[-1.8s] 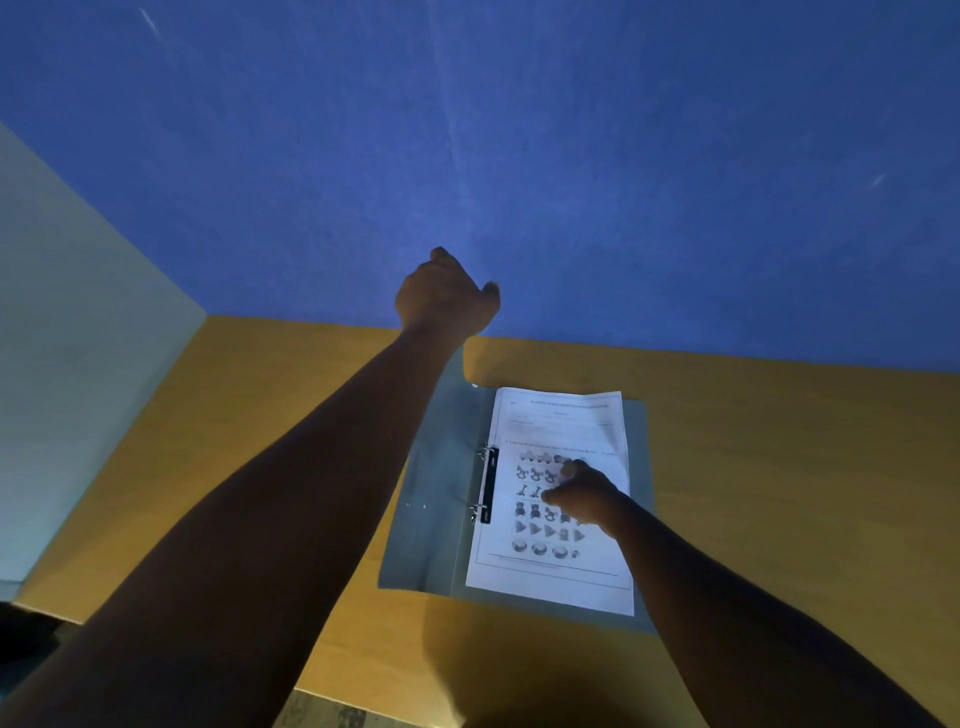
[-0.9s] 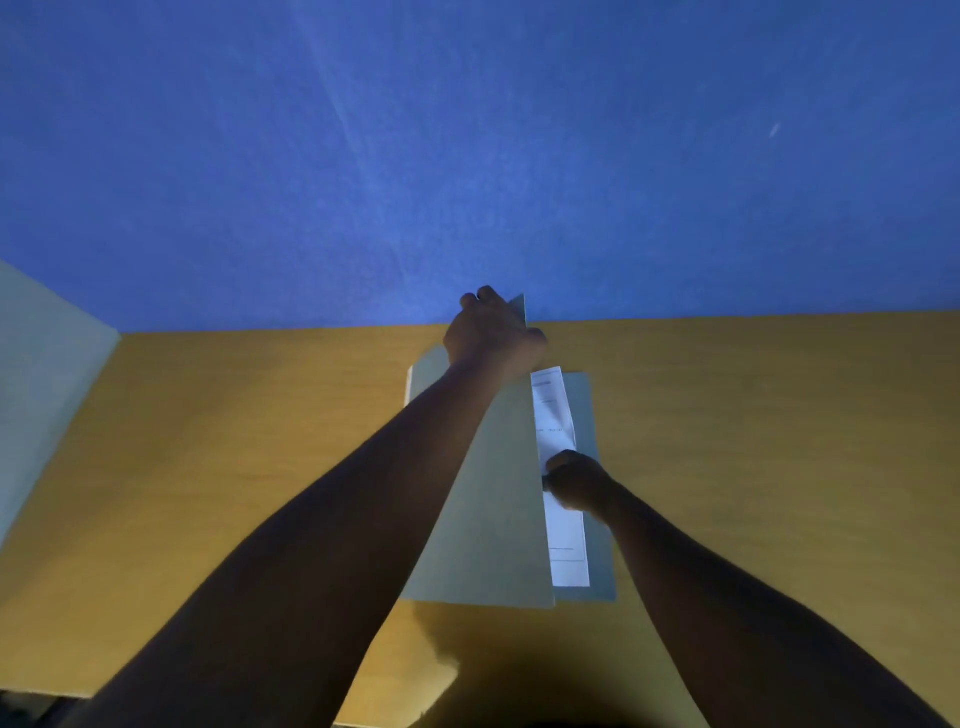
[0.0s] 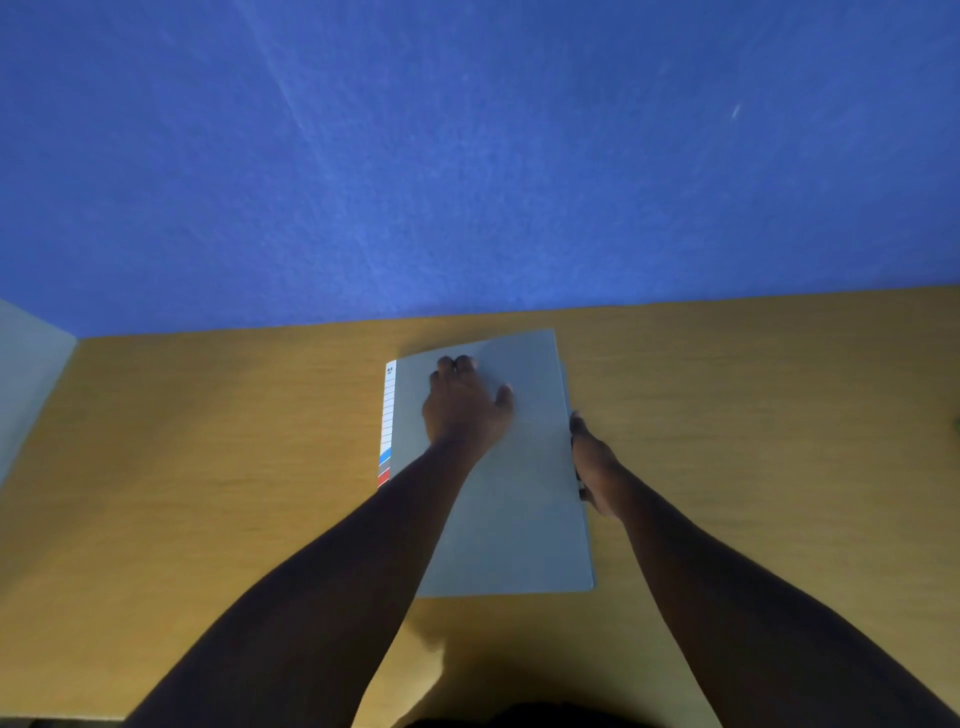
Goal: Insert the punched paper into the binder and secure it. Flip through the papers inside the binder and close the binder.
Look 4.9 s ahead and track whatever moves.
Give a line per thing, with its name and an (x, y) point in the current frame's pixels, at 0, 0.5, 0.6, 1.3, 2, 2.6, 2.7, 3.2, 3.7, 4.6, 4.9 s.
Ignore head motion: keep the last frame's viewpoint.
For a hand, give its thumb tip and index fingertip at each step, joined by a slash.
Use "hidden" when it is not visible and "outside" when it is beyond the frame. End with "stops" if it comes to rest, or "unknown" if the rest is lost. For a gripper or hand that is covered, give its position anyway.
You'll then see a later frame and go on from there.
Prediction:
grey ring binder: (487, 465) (485, 467) (484, 467) (479, 468) (405, 491) (358, 489) (353, 489) (370, 485) (361, 481) (367, 474) (367, 474)
left hand: (505, 382)/(470, 361) (448, 426)/(413, 404) (447, 428)/(409, 406) (493, 368)/(424, 354) (432, 341)/(398, 296) (245, 366)/(247, 329) (225, 380)/(218, 338) (216, 432)/(209, 373) (280, 447)/(281, 393) (427, 430)/(417, 387) (484, 461)/(461, 427)
right hand: (572, 412)/(544, 452) (578, 421)/(571, 447) (571, 430)/(567, 456) (556, 387)/(508, 418) (427, 404)/(422, 420) (457, 462)/(464, 465) (459, 463)/(467, 465) (470, 471)/(476, 474) (474, 468)/(475, 469) (535, 443)/(552, 422) (534, 427)/(557, 400)

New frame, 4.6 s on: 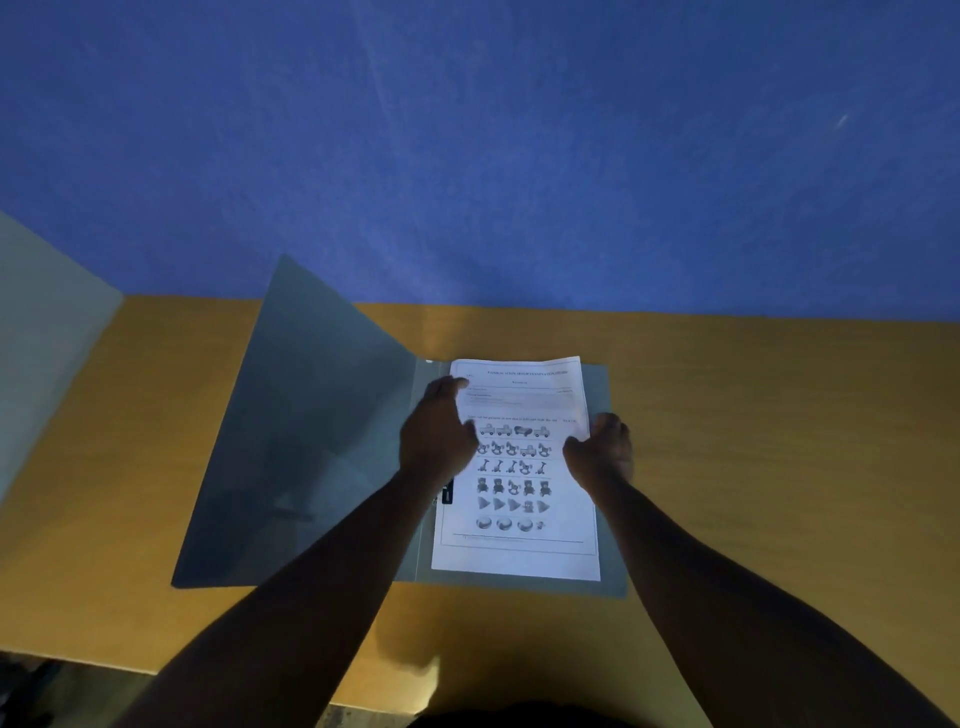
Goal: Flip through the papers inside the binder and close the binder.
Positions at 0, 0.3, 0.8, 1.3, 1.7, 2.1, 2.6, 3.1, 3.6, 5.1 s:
stack of printed worksheets: (516, 465) (516, 465) (522, 464) (519, 463) (509, 464) (509, 466) (516, 465) (494, 461) (510, 465) (514, 463)
left hand: (470, 422)/(463, 377) (524, 459)/(502, 422) (526, 465)/(501, 428) (516, 458)/(500, 427) (565, 423)/(528, 409) (554, 427)/(522, 412) (510, 428)/(509, 441) (425, 395)/(423, 432) (499, 417)/(520, 411) (468, 404)/(472, 422)
right hand: (576, 446)/(594, 426) (576, 430)/(600, 404) (574, 420)/(583, 401) (555, 412)/(563, 424) (567, 391)/(543, 446) (568, 402)/(533, 437) (563, 404)/(550, 427) (575, 420)/(567, 443) (571, 421)/(552, 442) (573, 417)/(566, 431)

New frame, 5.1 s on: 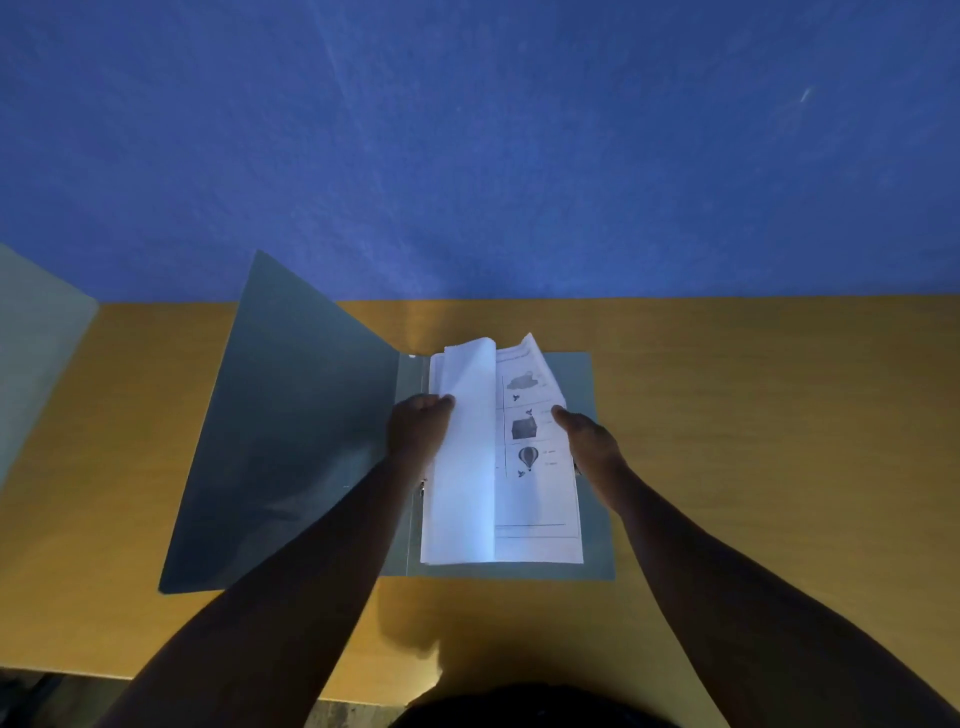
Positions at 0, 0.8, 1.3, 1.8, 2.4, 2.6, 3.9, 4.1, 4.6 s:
stack of printed worksheets: (498, 453) (488, 455) (481, 454) (483, 456) (489, 455) (496, 454) (472, 455) stops
left hand: (449, 397)/(454, 414) (424, 404)/(446, 394) (510, 388)/(502, 395) (512, 391)/(505, 394) (500, 399)/(503, 397) (470, 397)/(476, 402) (482, 384)/(478, 397) (477, 395)/(467, 403) (466, 393)/(444, 376)
right hand: (554, 405)/(549, 419) (564, 418)/(559, 442) (536, 408)/(526, 420) (536, 409)/(522, 417) (538, 410)/(526, 414) (546, 401)/(545, 422) (512, 418)/(501, 417) (496, 425)/(491, 426) (510, 426)/(510, 419)

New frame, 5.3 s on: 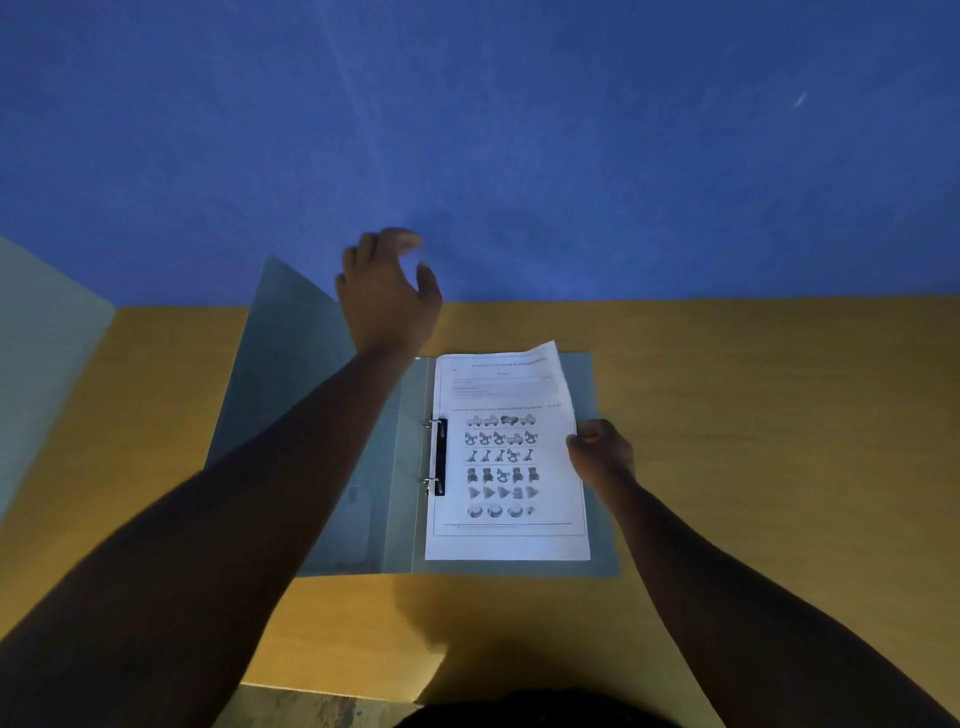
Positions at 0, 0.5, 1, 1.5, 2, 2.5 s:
grey ring binder: (401, 455) (400, 454) (415, 453) (477, 453) (511, 455) (513, 456)
left hand: (421, 269)/(416, 242) (353, 270)/(281, 226) (402, 214)/(310, 209) (482, 234)/(469, 282) (545, 354)/(515, 390) (560, 428)/(534, 411)
right hand: (576, 438)/(576, 429) (581, 451)/(572, 428) (577, 452)/(570, 428) (596, 441)/(581, 446) (620, 412)/(602, 444) (610, 465)/(608, 442)

